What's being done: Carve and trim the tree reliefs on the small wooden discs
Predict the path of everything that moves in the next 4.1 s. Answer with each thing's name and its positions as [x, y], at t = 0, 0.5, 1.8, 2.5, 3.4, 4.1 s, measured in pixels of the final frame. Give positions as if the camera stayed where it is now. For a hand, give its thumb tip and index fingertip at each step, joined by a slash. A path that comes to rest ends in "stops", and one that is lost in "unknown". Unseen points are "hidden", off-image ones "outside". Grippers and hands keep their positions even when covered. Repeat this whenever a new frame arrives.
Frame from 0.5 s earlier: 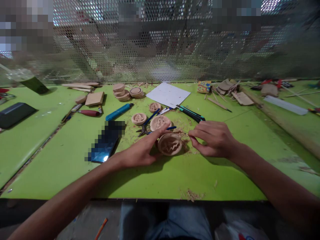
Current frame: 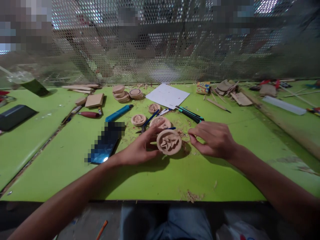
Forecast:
large wooden disc with tree relief: [169, 142] [167, 143] [168, 158] [164, 148] [162, 143] [161, 142]
thin wood-handled carving tool: [192, 136] [192, 135] [187, 148] [187, 141] hidden [195, 141]
left hand: [163, 153]/[167, 121] [163, 157]/[166, 121] [171, 152]/[172, 145] [169, 155]/[168, 138] [164, 146]/[166, 134] [165, 146]/[167, 134]
right hand: [188, 141]/[189, 134] [189, 142]/[188, 134] [190, 151]/[178, 148] [191, 146]/[180, 143] unknown

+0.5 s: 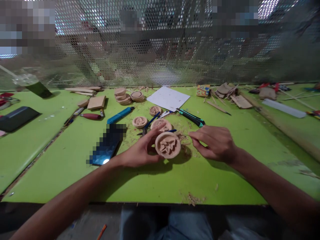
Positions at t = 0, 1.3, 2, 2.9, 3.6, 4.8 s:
large wooden disc with tree relief: [168, 145] [169, 160] [165, 150] [163, 145] stops
thin wood-handled carving tool: [193, 137] [188, 150] [188, 143] hidden [196, 143] [192, 145]
left hand: [164, 159]/[167, 124] [172, 155]/[173, 147] [170, 157]/[169, 141] [165, 148]/[167, 137] [166, 149]/[168, 137] [165, 152]/[169, 139]
right hand: [190, 145]/[189, 137] [191, 153]/[179, 150] [192, 148]/[181, 145] unknown

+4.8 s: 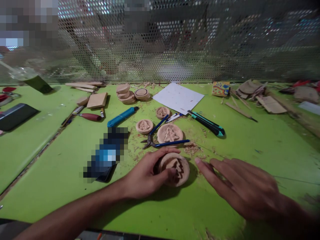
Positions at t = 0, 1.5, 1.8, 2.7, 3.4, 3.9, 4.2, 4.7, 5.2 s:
large wooden disc with tree relief: [174, 169] [172, 172] [172, 172] [172, 172] [172, 172] [173, 171] [172, 171] [180, 181] [185, 184]
small wooden disc with tree relief: [145, 126] [144, 126] [150, 126] [168, 152] [140, 125] stops
thin wood-handled carving tool: [214, 169] [210, 167] [212, 167] [210, 167] [210, 166] [207, 163] [206, 162] [206, 165] [204, 165]
left hand: [176, 172]/[180, 153] [148, 133]/[140, 111] [154, 136]/[143, 107] [165, 165]/[167, 128] [147, 133]/[139, 111] [168, 176]/[167, 135] [173, 186]/[170, 136] [175, 196]/[178, 144] [172, 201]/[183, 151]
right hand: [219, 176]/[200, 162] [215, 168]/[200, 166] [215, 169]/[202, 166] [215, 171]/[201, 168] [213, 169]/[202, 167] unknown

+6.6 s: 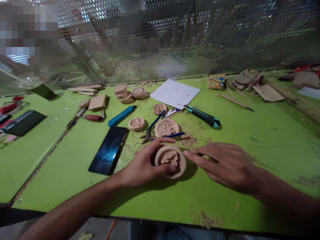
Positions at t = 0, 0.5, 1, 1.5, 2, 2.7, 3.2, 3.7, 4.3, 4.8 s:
large wooden disc with tree relief: [170, 162] [167, 158] [166, 158] [167, 160] [167, 160] [165, 158] [164, 158] [164, 157] [166, 161] [166, 158]
thin wood-handled carving tool: [203, 156] [206, 157] [207, 160] [205, 159] [206, 160] [208, 160] [207, 162] [206, 164] [204, 166] [200, 167]
left hand: [177, 169]/[174, 144] [172, 156]/[171, 143] [173, 156]/[173, 145] [172, 159]/[174, 148] [172, 162]/[173, 147] [170, 155]/[171, 144] [171, 154]/[172, 146] [171, 154]/[172, 145] [171, 154]/[172, 149] [171, 154]/[171, 149]
right hand: [203, 158]/[190, 154] [205, 161]/[192, 154] [205, 164]/[193, 155] [209, 165]/[192, 156] [209, 165]/[192, 155] [196, 173]/[190, 153] [208, 168]/[194, 155] [203, 156]/[193, 153] [199, 165]/[187, 155] [197, 170]/[185, 158]

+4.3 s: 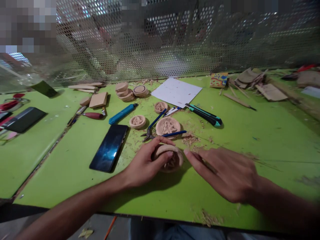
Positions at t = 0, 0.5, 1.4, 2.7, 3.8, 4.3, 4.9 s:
thin wood-handled carving tool: [206, 164] [202, 165] [199, 162] [191, 167] hidden [192, 159] [189, 157]
right hand: [201, 163]/[188, 153] [199, 169]/[187, 156] [195, 168]/[186, 156] [188, 164]/[176, 155] unknown

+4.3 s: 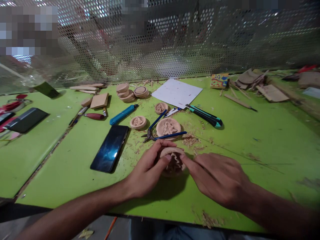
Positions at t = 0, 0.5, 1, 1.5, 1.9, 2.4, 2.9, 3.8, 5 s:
thin wood-handled carving tool: [192, 160] [189, 159] [194, 170] [195, 171] [193, 158] [196, 160] [198, 162] [191, 158] [195, 160]
right hand: [194, 166]/[183, 158] [191, 167]/[177, 156] [185, 165]/[173, 154] [190, 166]/[178, 158] [193, 167]/[180, 158] [196, 165]/[183, 159] [197, 164]/[183, 158] [192, 165]/[177, 157] [194, 166]/[179, 160]

